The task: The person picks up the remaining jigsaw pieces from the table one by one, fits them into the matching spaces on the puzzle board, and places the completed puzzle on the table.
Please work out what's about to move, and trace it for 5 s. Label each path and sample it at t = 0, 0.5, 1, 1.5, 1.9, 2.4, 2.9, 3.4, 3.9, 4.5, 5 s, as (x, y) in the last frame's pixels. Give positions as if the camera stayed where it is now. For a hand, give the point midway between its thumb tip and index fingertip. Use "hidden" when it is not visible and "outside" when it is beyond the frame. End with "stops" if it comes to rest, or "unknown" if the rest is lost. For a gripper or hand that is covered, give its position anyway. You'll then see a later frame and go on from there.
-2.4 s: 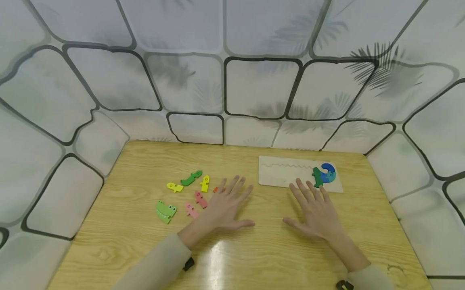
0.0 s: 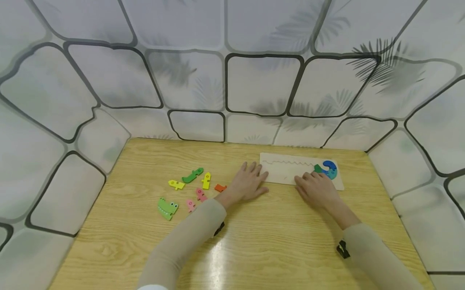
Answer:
wooden crocodile puzzle board: (301, 172) (301, 171) (300, 172) (300, 175) (299, 176) (297, 179) (296, 183) (294, 186) (293, 188) (290, 192) (287, 195)
right hand: (297, 185) (297, 184) (297, 185) (296, 189) (295, 191) (294, 194) (292, 197) (291, 201) (288, 205) (286, 210) (283, 213)

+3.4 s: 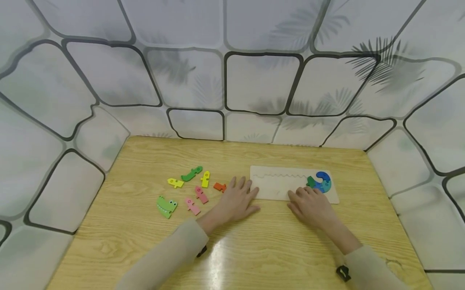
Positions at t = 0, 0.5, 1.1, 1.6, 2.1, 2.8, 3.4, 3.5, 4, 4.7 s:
wooden crocodile puzzle board: (293, 184) (291, 187) (288, 191) (286, 194) (284, 197) stops
left hand: (259, 197) (257, 201) (254, 205) (251, 208) (248, 213) stops
right hand: (289, 200) (287, 204) (285, 208) (282, 211) (280, 215) (278, 217) (287, 207) (289, 206) (299, 201) (308, 199)

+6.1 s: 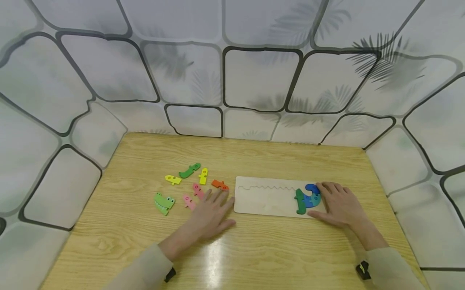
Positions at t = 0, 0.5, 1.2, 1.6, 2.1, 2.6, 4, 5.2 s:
left hand: (235, 210) (222, 206) (198, 204) (186, 203) (175, 203) (170, 203) (167, 206) (167, 206)

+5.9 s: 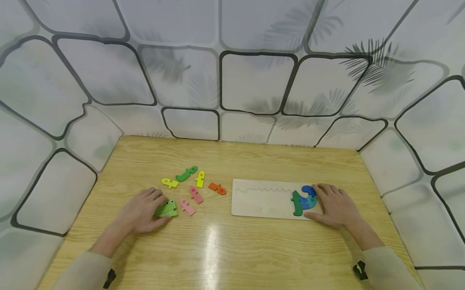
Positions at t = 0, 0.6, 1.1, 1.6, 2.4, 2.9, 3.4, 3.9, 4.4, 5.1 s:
light green crocodile head piece: (168, 209) (176, 207) (186, 205) (197, 204) (215, 204) (226, 203) (235, 203) (241, 201) (245, 199) (247, 198)
left hand: (169, 209) (179, 206) (188, 205) (200, 203) (218, 203) (228, 202) (237, 203) (243, 201) (246, 199) (248, 198)

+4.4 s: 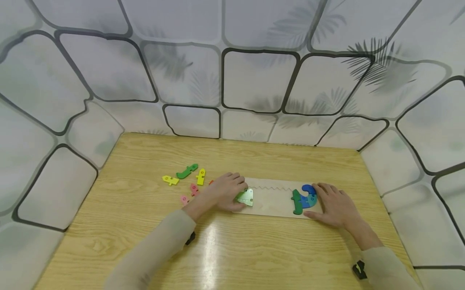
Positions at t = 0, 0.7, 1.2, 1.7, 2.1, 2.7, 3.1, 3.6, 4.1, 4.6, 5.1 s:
left hand: (246, 197) (248, 196) (250, 195) (250, 194) (250, 194) (250, 194) (249, 194) (249, 193) (246, 192) (237, 187) (226, 186)

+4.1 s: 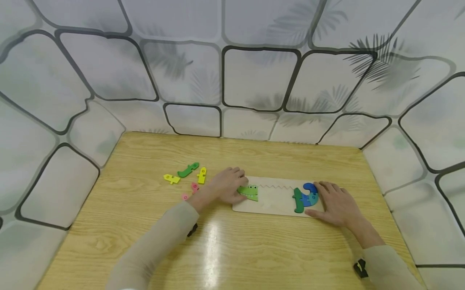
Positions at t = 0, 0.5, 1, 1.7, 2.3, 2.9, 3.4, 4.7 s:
left hand: (247, 190) (238, 186) (227, 184) (207, 182) (189, 179) (177, 177) (172, 178) (174, 180)

